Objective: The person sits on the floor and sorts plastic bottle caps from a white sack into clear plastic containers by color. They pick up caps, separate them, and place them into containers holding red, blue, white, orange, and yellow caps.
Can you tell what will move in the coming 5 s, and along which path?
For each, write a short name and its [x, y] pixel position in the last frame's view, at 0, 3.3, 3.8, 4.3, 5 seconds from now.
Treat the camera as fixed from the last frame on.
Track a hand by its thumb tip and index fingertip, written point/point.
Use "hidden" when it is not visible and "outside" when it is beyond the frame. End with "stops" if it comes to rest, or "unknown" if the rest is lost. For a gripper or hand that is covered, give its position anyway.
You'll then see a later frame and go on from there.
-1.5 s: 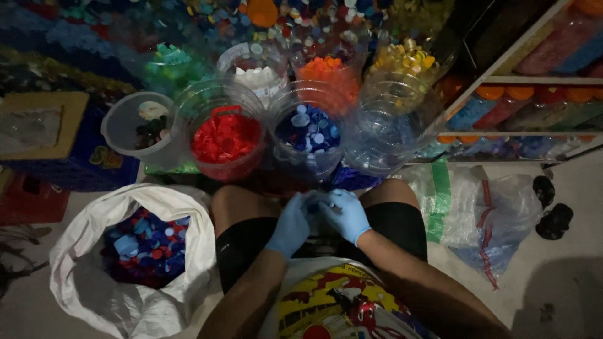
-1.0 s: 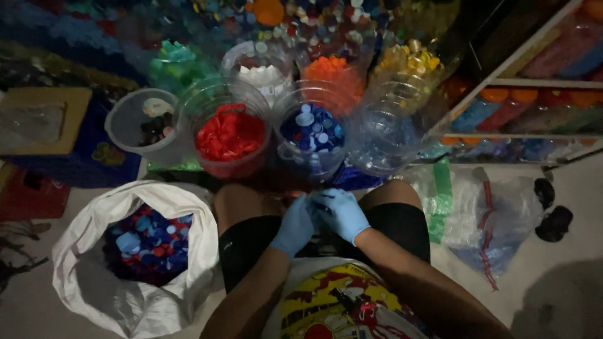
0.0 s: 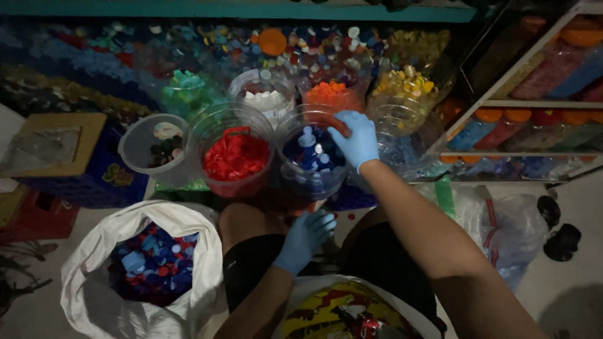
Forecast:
left hand: [306, 211]/[322, 210] [172, 286]/[158, 284] [166, 281]/[140, 282] [161, 272]/[133, 275] [191, 269]/[175, 268]

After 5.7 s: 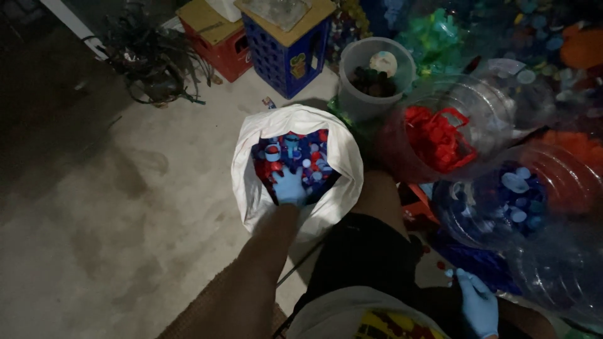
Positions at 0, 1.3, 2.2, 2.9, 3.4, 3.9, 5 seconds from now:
handful of red and blue bottle caps: hidden [277, 163] [286, 172] [362, 177] [457, 248] [463, 251] [464, 253]
left hand: [306, 182]/[299, 167] [283, 168]/[281, 161] [279, 160]/[277, 153] [358, 168]/[360, 161] [470, 224]/[467, 229] [475, 231]/[471, 231] [476, 233]/[476, 234]
right hand: [461, 274]/[450, 275] [461, 275]/[448, 273] [472, 279]/[456, 276] [459, 279]/[453, 268] [453, 280]/[472, 266] [457, 274]/[459, 268] [453, 274]/[455, 268]

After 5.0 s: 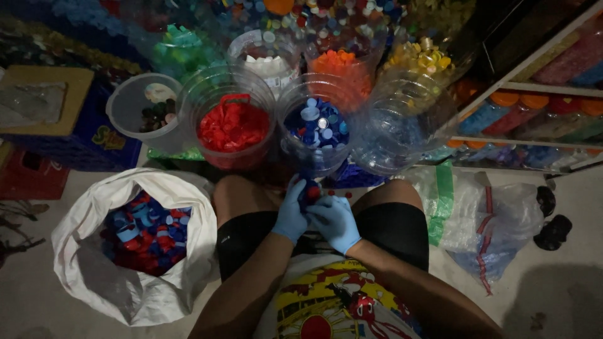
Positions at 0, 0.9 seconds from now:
right hand: [310, 217]/[308, 211] [333, 127]/[331, 123]

